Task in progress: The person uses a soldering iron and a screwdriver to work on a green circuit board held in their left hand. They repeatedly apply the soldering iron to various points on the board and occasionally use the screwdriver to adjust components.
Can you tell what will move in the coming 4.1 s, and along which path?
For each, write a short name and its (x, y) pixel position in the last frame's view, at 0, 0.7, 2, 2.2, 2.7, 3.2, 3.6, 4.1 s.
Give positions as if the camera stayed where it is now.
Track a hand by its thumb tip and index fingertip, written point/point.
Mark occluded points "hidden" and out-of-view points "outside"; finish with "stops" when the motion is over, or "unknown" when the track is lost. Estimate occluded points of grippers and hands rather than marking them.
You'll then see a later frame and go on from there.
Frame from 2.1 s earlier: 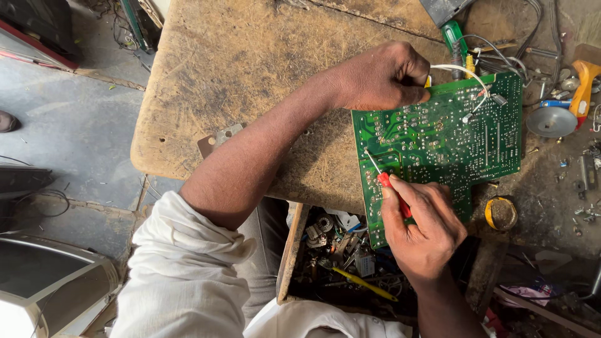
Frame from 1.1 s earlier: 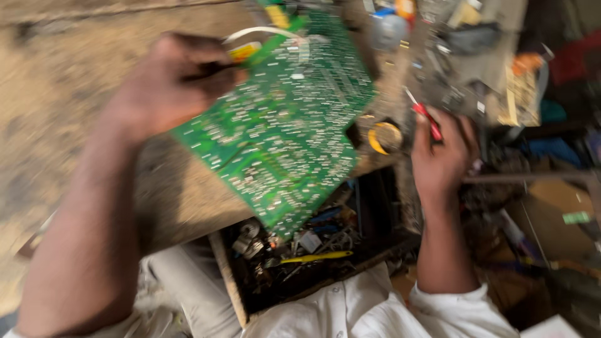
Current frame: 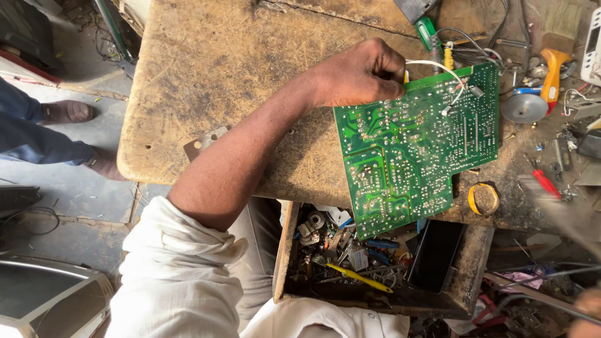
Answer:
green circuit board: (416, 146) (410, 136) (415, 134) stops
soldering iron: (578, 235) (422, 183) (420, 179) (420, 178) (421, 177) (417, 181) (426, 180) (418, 181)
left hand: (397, 94)/(399, 96) (392, 86)/(386, 91) (401, 88)/(388, 88) stops
right hand: (580, 257)/(579, 251) (457, 199)/(455, 194) (453, 194)/(449, 192) (454, 191)/(448, 190) (452, 191)/(446, 188) (451, 192)/(442, 190) (457, 200)/(451, 195) (446, 198)/(445, 192)

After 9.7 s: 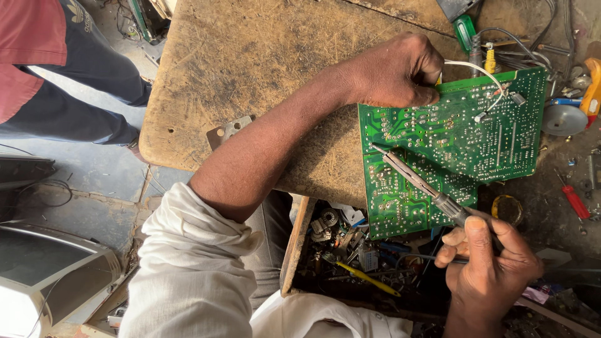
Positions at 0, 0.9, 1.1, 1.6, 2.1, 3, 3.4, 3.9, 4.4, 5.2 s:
soldering iron: (439, 199) (447, 199) (445, 197) (440, 196) (439, 199) (426, 202) (437, 202) (434, 199) (434, 200) (441, 208)
right hand: (475, 220)/(465, 216) (479, 219)/(474, 212) (475, 219)/(471, 213) (465, 216)/(465, 210) (464, 219)/(467, 213) (452, 223)/(452, 210) (462, 225)/(461, 215) (457, 220)/(457, 213) (457, 223)/(459, 216) (467, 234)/(466, 224)

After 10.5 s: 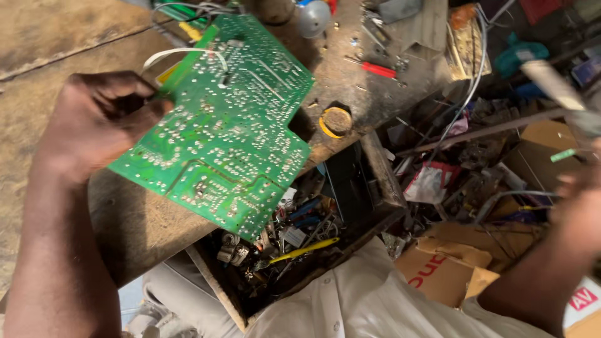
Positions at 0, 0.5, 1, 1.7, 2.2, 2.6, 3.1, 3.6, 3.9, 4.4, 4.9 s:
green circuit board: (221, 130) (225, 121) (233, 120) (207, 119) (209, 101) (213, 95) (193, 122) (195, 117) (205, 101) (203, 109) (198, 107)
red-handled screwdriver: (374, 68) (374, 68) (374, 68) (374, 68) (374, 68) (374, 68) (374, 68) (374, 60) (412, 47) (398, 90) (355, 105)
soldering iron: (573, 105) (447, 75) (424, 65) stops
left hand: (166, 110)/(166, 106) (173, 98)/(170, 87) (181, 88)/(163, 104) (105, 74)/(150, 66) (78, 79)/(149, 50) (85, 83)/(150, 41) (90, 106)/(133, 63) (84, 102)/(136, 51) (96, 93)/(147, 46) (98, 98)/(148, 52) (88, 96)/(142, 50)
right hand: (555, 157)/(559, 158) (447, 97)/(454, 90) (311, 137)/(331, 99) (224, 236)/(213, 190) (206, 223)/(197, 180) (200, 219)/(197, 174) (302, 137)/(305, 112) (383, 80)/(383, 70) (406, 71)/(409, 74) (386, 94)/(393, 88) (343, 107)/(354, 97)

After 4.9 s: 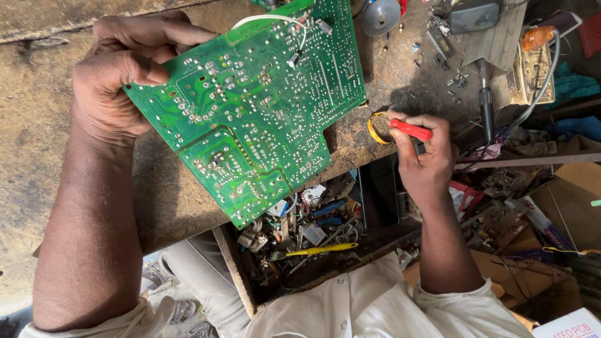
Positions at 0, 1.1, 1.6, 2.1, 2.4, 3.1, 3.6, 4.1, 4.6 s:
green circuit board: (255, 111) (258, 108) (277, 105) (273, 120) (268, 105) (259, 101) stops
red-handled screwdriver: (407, 129) (408, 128) (418, 119) (368, 115) (290, 130) (242, 130) (242, 130) (243, 137) (234, 132)
left hand: (151, 85)/(211, 43) (156, 78)/(207, 48) (179, 66)/(228, 40) (184, 80)/(216, 53) (182, 74)/(208, 44) (182, 74)/(204, 43) (191, 69)/(203, 42) stops
right hand: (395, 130)/(411, 122) (397, 126)/(412, 122) (406, 118)/(423, 114) (381, 119)/(386, 109) (303, 130)/(305, 111) (265, 128)/(257, 116) (265, 130)/(260, 119) (263, 140)/(257, 124) (262, 136)/(254, 127)

